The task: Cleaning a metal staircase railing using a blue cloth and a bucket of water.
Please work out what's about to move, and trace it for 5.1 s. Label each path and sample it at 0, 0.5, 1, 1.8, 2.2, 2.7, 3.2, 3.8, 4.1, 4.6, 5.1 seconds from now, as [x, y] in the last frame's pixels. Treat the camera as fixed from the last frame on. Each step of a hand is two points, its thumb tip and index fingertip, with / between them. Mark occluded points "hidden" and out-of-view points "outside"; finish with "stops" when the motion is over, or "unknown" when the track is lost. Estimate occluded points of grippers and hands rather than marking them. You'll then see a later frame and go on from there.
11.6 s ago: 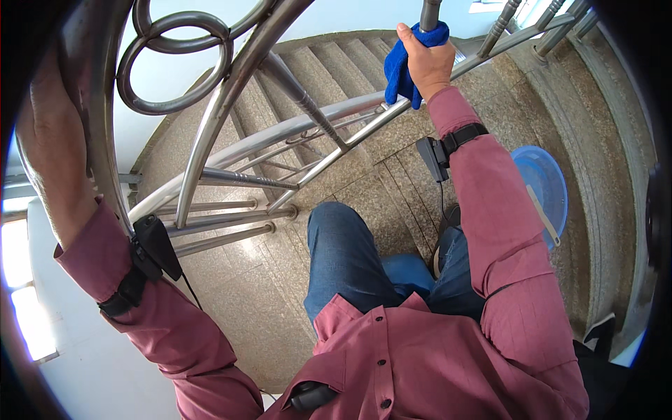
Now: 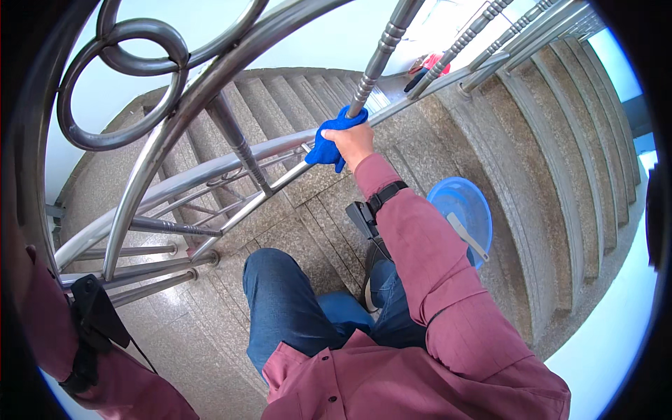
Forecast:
blue cloth: [332, 139] [331, 140] [331, 142] [392, 109] [387, 127] [423, 123] [361, 32] [371, 4] [351, 31] [312, 38] [315, 62]
right hand: [324, 127]/[340, 121] [333, 137]/[347, 124] [336, 135]/[351, 127] [395, 101]/[391, 96] [390, 115]/[397, 103] [435, 104]/[421, 86] outside outside outside outside [347, 42]/outside

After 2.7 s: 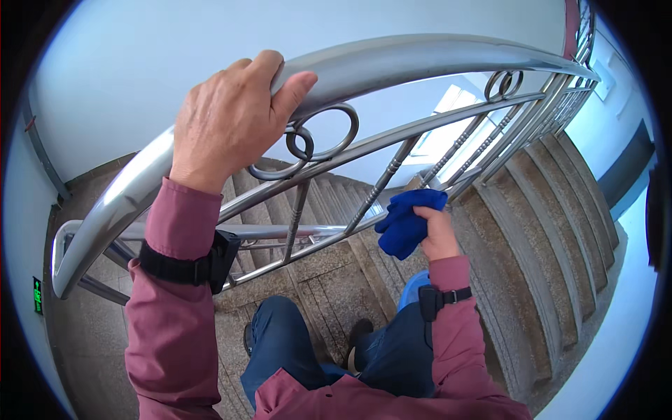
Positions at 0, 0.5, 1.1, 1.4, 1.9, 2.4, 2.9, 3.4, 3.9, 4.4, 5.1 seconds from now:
blue cloth: [407, 220] [382, 164] [389, 152] [376, 161] [357, 162] [355, 176] [347, 176] [344, 181] stops
blue plastic basin: [416, 292] [416, 292] [416, 292] [416, 292] [416, 292] [416, 292] [416, 292] [416, 292] [430, 309] stops
left hand: [310, 76]/[270, 77] [312, 78]/[271, 81] [309, 82]/[274, 78] [311, 78]/[269, 83] [306, 78]/[269, 80] [299, 80]/[270, 73] [298, 74]/[274, 66] [259, 61]/[248, 51] [231, 50]/[218, 40] [250, 54]/[230, 49] [264, 54]/[244, 50]
right hand: [416, 208]/[409, 197] [404, 130]/[403, 128] [414, 107]/[406, 102] [386, 137]/[389, 126] [372, 145]/[384, 128] [374, 169]/[381, 138] [371, 172]/[383, 132] [468, 286]/[476, 281] [426, 340]/[414, 344] [421, 337]/[410, 338] [424, 340]/[407, 346]

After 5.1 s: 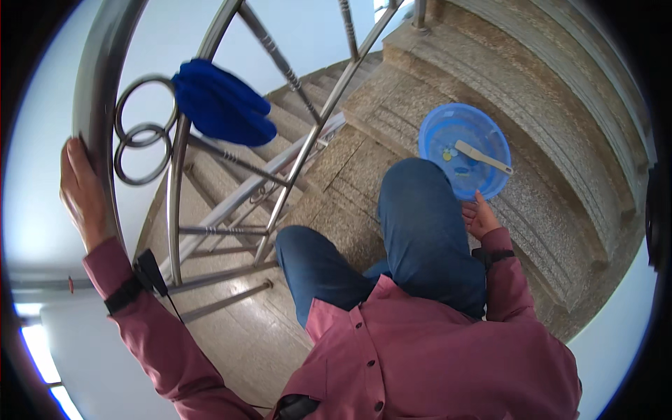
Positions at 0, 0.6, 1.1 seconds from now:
blue plastic basin: [465, 151] [458, 149] [333, 217]
right hand: [478, 190]/[466, 202] [477, 170]/[473, 178] [403, 405]/[379, 402]

